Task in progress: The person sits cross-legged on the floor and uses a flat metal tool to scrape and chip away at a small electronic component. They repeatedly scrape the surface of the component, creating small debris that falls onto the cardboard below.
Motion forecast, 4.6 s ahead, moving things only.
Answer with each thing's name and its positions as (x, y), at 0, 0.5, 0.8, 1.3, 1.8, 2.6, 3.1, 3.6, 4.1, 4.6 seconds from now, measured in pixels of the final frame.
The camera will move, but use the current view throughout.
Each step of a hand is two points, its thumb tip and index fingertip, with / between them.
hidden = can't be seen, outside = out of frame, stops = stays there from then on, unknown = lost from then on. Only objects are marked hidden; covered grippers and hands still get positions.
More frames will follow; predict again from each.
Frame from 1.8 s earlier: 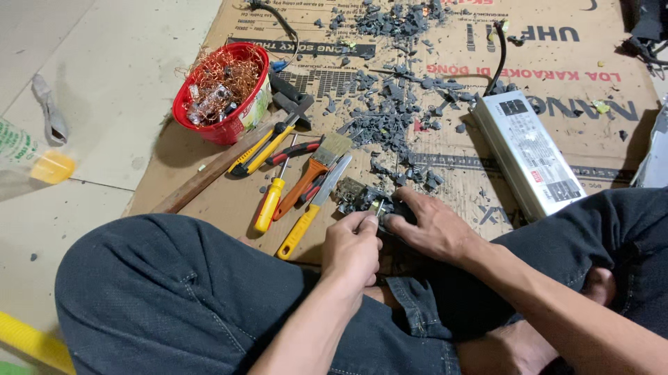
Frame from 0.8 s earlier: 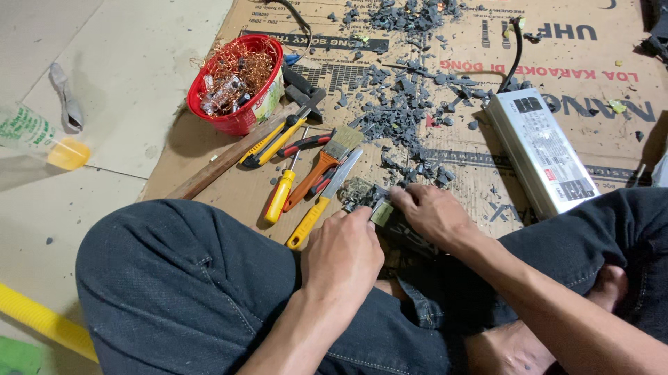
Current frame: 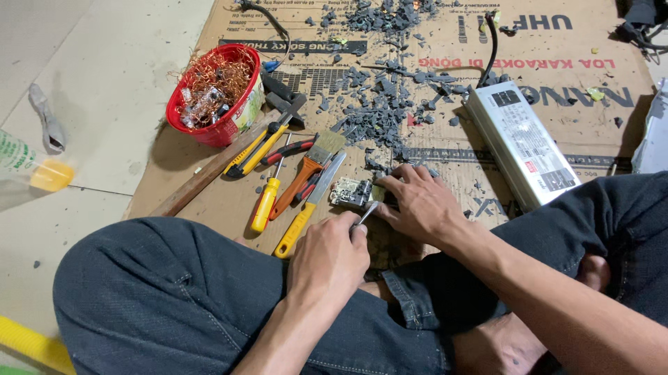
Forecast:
flat metal scraping tool: (366, 215) (361, 201) (364, 199) (368, 196) (373, 194) (373, 194) (358, 179) (357, 209) (356, 209) (362, 212)
circuit board with gray coating and yellow-green transformer: (369, 198) (375, 204) (378, 208) (338, 196) (375, 208) (374, 204) (373, 209) (373, 204) stops
left hand: (361, 232)/(360, 227) (355, 218)/(361, 221) (356, 216)/(360, 226) (388, 211)/(390, 216) (366, 213)/(367, 209) (367, 227)/(373, 223) (353, 205)/(357, 189) (351, 222)/(351, 222) (354, 213)/(357, 218) (362, 223)/(365, 234)
right hand: (377, 204)/(379, 184) (371, 225)/(397, 193) (373, 237)/(399, 207) (405, 232)/(409, 228) (372, 242)/(397, 207) (377, 235)/(399, 209) (369, 235)/(400, 214) (364, 224)/(399, 207) (363, 221)/(398, 205) (366, 218)/(400, 205)

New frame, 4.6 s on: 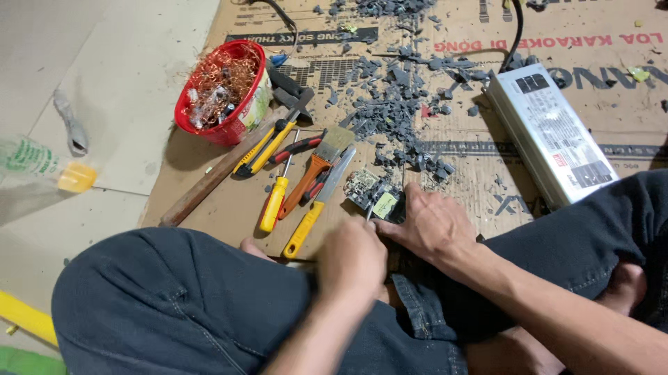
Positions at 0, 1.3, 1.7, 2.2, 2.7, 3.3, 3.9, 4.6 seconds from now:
left hand: (369, 225)/(373, 235) (375, 234)/(379, 228) (379, 237)/(377, 222) (360, 220)/(363, 212) (364, 211)/(367, 216) (373, 229)/(374, 217) (365, 227)/(367, 219) (378, 221)/(370, 213)
right hand: (374, 219)/(411, 203) (375, 234)/(410, 206) (403, 237)/(412, 211) (383, 242)/(412, 212) (403, 194)/(410, 223) (395, 224)/(409, 214) (385, 235)/(408, 211) (380, 227)/(407, 206)

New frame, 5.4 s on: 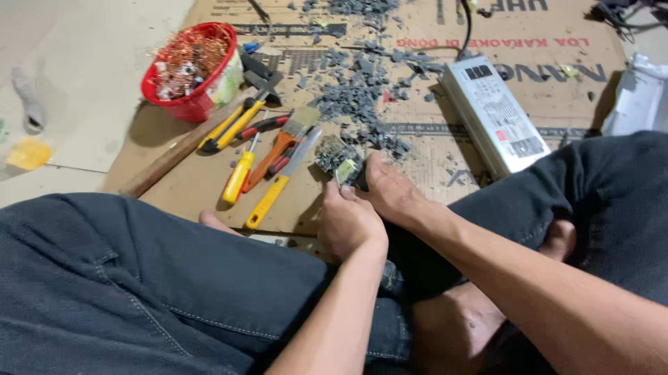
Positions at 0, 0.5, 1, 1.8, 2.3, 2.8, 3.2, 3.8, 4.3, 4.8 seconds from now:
flat metal scraping tool: (337, 181) (332, 169) (327, 166) (338, 167) (328, 172) (335, 164) (333, 162) hidden hidden (338, 168)
circuit board with gray coating and yellow-green transformer: (345, 166) (346, 163) (341, 161) (356, 154) (350, 169) (347, 169) (348, 171) (355, 171) (336, 163) (346, 172)
left hand: (345, 192)/(343, 182) (331, 183)/(334, 182) (326, 178)/(337, 187) (337, 181)/(343, 189) (322, 184)/(323, 175) (311, 178)/(324, 183) (305, 174)/(312, 174) (326, 149)/(332, 155) (380, 173)/(367, 177) (322, 185)/(335, 188)
right hand: (347, 194)/(370, 176) (345, 193)/(361, 156) (351, 185)/(342, 156) (382, 163)/(368, 143) (347, 179)/(371, 177) (347, 183)/(366, 178) (349, 182)/(363, 177) (350, 182)/(363, 178) (362, 184)/(364, 174) (349, 191)/(366, 179)

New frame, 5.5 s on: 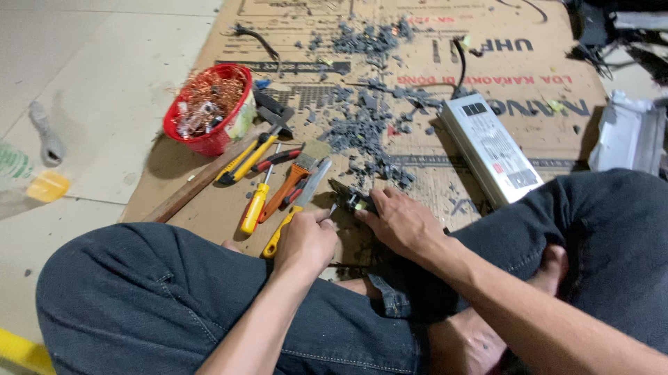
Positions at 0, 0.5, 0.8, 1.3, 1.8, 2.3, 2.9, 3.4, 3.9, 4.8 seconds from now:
flat metal scraping tool: (333, 209) (331, 201) (333, 203) (338, 203) (342, 203) (344, 208) (345, 200) stops
circuit board with gray coating and yellow-green transformer: (358, 201) (358, 200) (358, 205) (341, 196) (357, 204) (357, 204) (358, 199) stops
left hand: (328, 222)/(330, 217) (320, 216)/(329, 207) (318, 215)/(332, 214) (374, 210)/(377, 219) (339, 228)/(345, 226) (352, 222)/(351, 212) (343, 218)/(351, 210) (346, 207)/(344, 199) (337, 208)/(345, 198) (337, 210)/(348, 199)
right hand: (361, 214)/(375, 207) (357, 215)/(377, 203) (357, 223)/(374, 208) (379, 223)/(375, 208) (367, 226)/(374, 210) (367, 226)/(377, 211) (368, 210)/(373, 206) (371, 211)/(378, 204) (375, 209)/(375, 204) (376, 207)/(370, 205)

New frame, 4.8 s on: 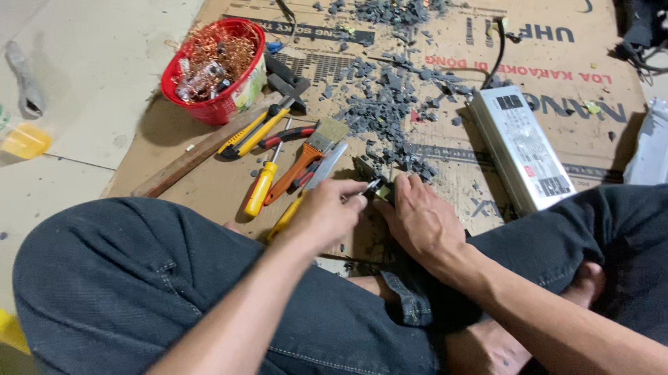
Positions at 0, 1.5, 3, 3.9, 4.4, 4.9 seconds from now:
circuit board with gray coating and yellow-green transformer: (381, 187) (383, 184) (389, 183) (397, 184) (404, 184) (390, 183)
left hand: (362, 201)/(372, 188) (368, 209)/(365, 203) (353, 197)/(359, 197) (370, 198)/(370, 203) (388, 200)/(382, 207) (374, 191)/(377, 191)
right hand: (402, 201)/(394, 197) (390, 199)/(390, 176) (381, 202)/(403, 181) (389, 198)/(403, 183) (393, 201)/(404, 187) (378, 204)/(408, 195)

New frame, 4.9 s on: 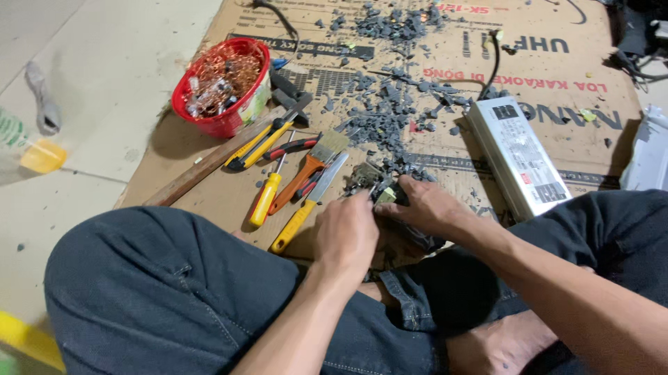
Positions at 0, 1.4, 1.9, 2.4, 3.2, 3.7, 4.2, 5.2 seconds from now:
flat metal scraping tool: (372, 193) (364, 193) (364, 201) (369, 207) (369, 204) (367, 207) (368, 204) (369, 200)
left hand: (370, 203)/(374, 203) (364, 213)/(364, 198) (361, 216)/(363, 209) (361, 230)/(366, 220) (368, 227)/(375, 225) (357, 212)/(362, 212) (364, 204)/(372, 208) (355, 202)/(366, 206)

